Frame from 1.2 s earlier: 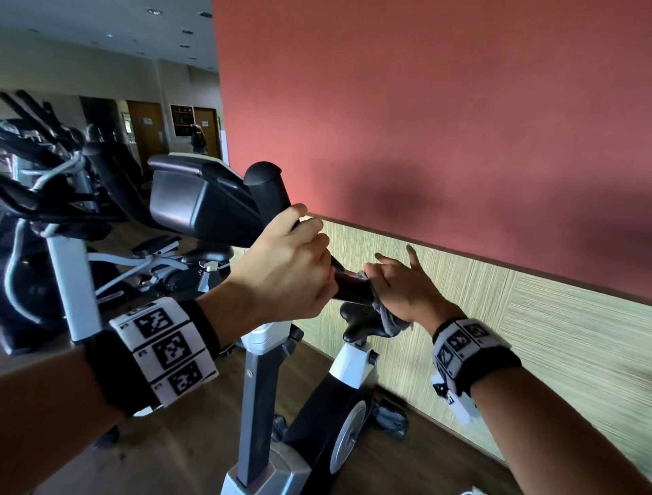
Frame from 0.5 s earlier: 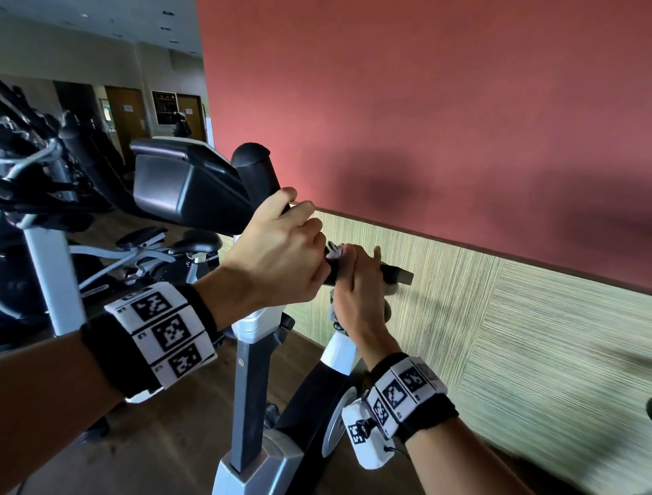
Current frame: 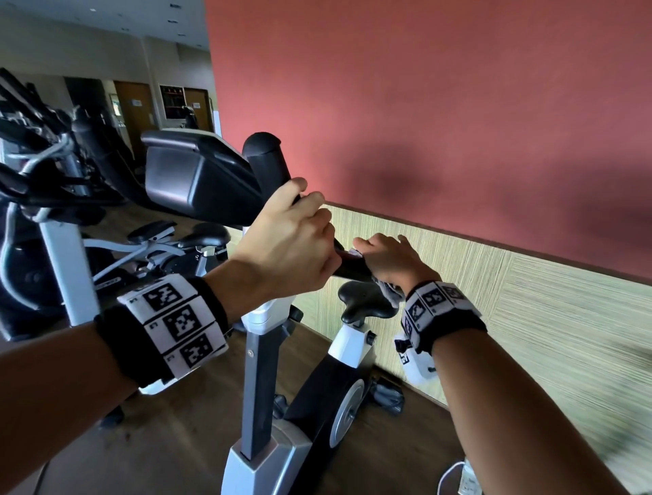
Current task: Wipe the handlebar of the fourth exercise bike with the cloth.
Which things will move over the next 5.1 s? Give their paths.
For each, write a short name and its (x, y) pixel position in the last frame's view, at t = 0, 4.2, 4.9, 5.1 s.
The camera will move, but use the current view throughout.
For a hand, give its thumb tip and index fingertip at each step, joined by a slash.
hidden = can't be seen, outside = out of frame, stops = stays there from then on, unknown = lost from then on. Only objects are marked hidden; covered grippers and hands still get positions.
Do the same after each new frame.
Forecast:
grey cloth: (388, 292) hidden (404, 261) (400, 260)

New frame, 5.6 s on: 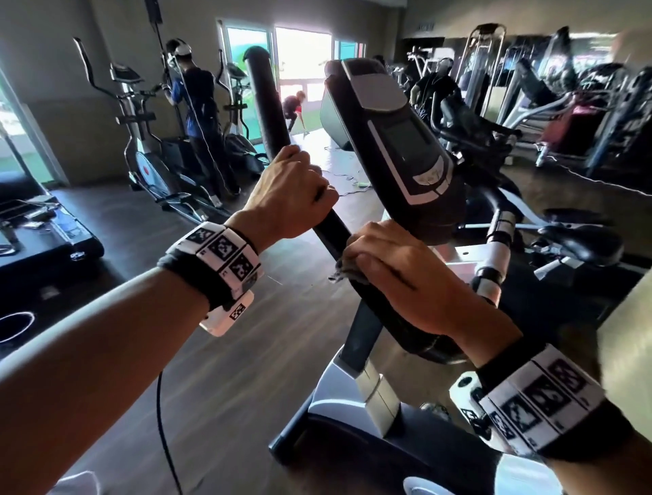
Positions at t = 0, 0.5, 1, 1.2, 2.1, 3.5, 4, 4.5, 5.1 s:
grey cloth: (348, 272) (343, 269) (359, 270) (388, 298) (364, 276) (379, 272) (415, 300) (418, 326) (422, 358)
left hand: (329, 186)/(309, 205) (326, 183)/(307, 202) (328, 184)/(310, 204) (330, 183)/(313, 204) (333, 183)/(322, 202) (332, 187)/(339, 190) (328, 185)/(325, 200) (326, 182)/(320, 200) (327, 180)/(317, 197)
right hand: (362, 250)/(351, 262) (361, 255)/(343, 257) (383, 281)/(368, 240) (409, 309)/(390, 262) (371, 287)/(371, 242) (391, 287)/(383, 245) (435, 308)/(417, 279) (462, 298)/(474, 271) (454, 310)/(484, 279)

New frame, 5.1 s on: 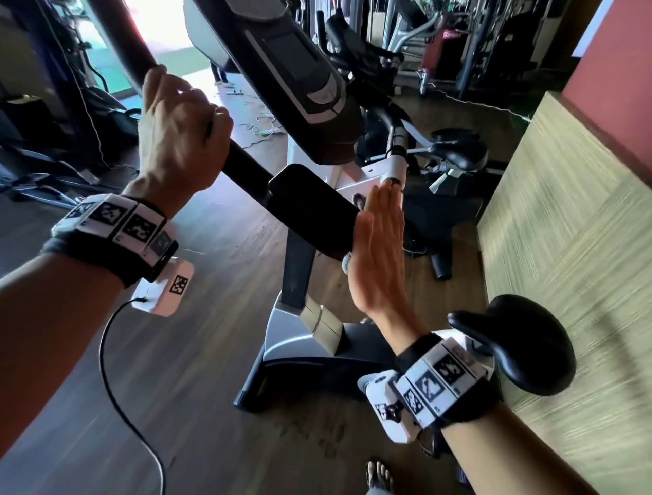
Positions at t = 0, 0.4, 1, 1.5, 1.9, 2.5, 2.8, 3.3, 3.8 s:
grey cloth: (347, 262) (351, 261) (364, 226) (371, 208) (371, 208) (372, 198) (375, 193) (371, 228) (379, 185)
left hand: (214, 104)/(209, 129) (213, 105)/(211, 130) (307, 129)/(297, 120) (316, 181)/(309, 127) (308, 174)/(315, 122) (320, 171)/(329, 121) (322, 171)/(329, 123) (318, 170)/(327, 122) (322, 165)/(330, 124)
right hand: (366, 210)/(387, 181) (370, 218)/(358, 215) (391, 212)/(370, 207) (386, 189)/(365, 193) (385, 198)/(363, 198) (379, 179)/(366, 192) (387, 177)/(369, 186) (381, 212)/(366, 222) (392, 182)/(370, 184)

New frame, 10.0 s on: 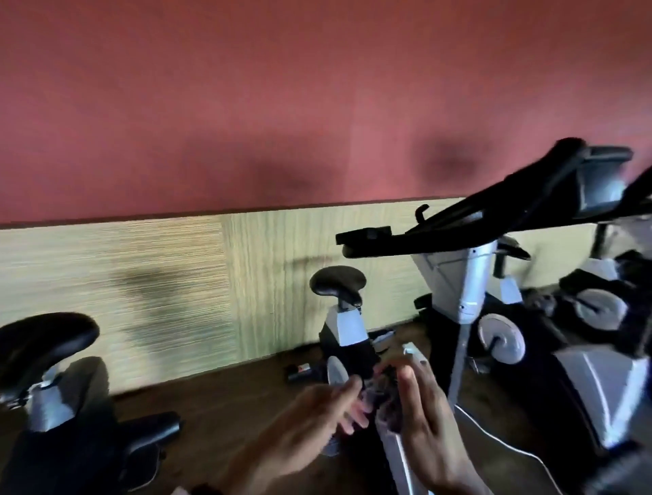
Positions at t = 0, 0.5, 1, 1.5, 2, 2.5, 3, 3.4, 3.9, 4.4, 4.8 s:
grey cloth: hidden (394, 365) (450, 332) (497, 185) (542, 162) (525, 180) (527, 180) (519, 184) (507, 211) (550, 194) (535, 210)

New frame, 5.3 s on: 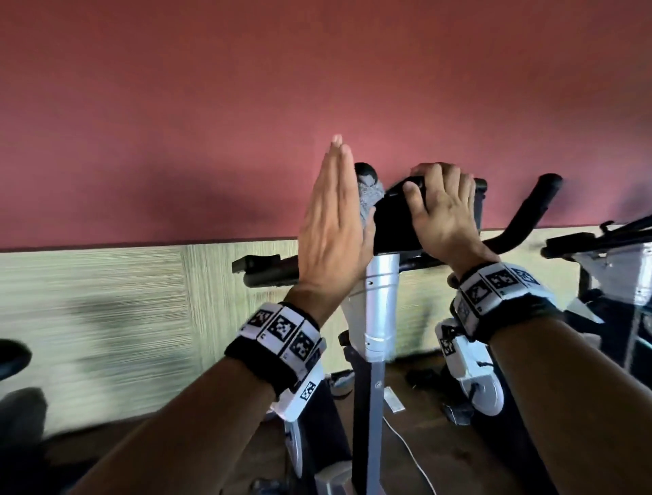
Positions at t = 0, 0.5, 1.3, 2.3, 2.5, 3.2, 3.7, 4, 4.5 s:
grey cloth: (370, 197) (372, 198) (353, 213) (351, 220) (338, 242) (349, 216) (346, 224) (326, 252) (325, 256)
left hand: (364, 205)/(332, 152) (381, 191)/(346, 135) (377, 200)/(320, 146) (361, 223)/(313, 170) (351, 244)/(307, 191) (374, 205)/(324, 169) (364, 221)/(326, 180) (344, 252)/(325, 226) (346, 257)/(327, 253)
right hand: (411, 185)/(422, 180) (413, 186)/(423, 182) (417, 185)/(421, 179) (415, 187)/(425, 178) (416, 187)/(425, 179) (413, 187)/(424, 178) (415, 187)/(425, 178) (412, 197)/(426, 168) (362, 297)/(363, 274)

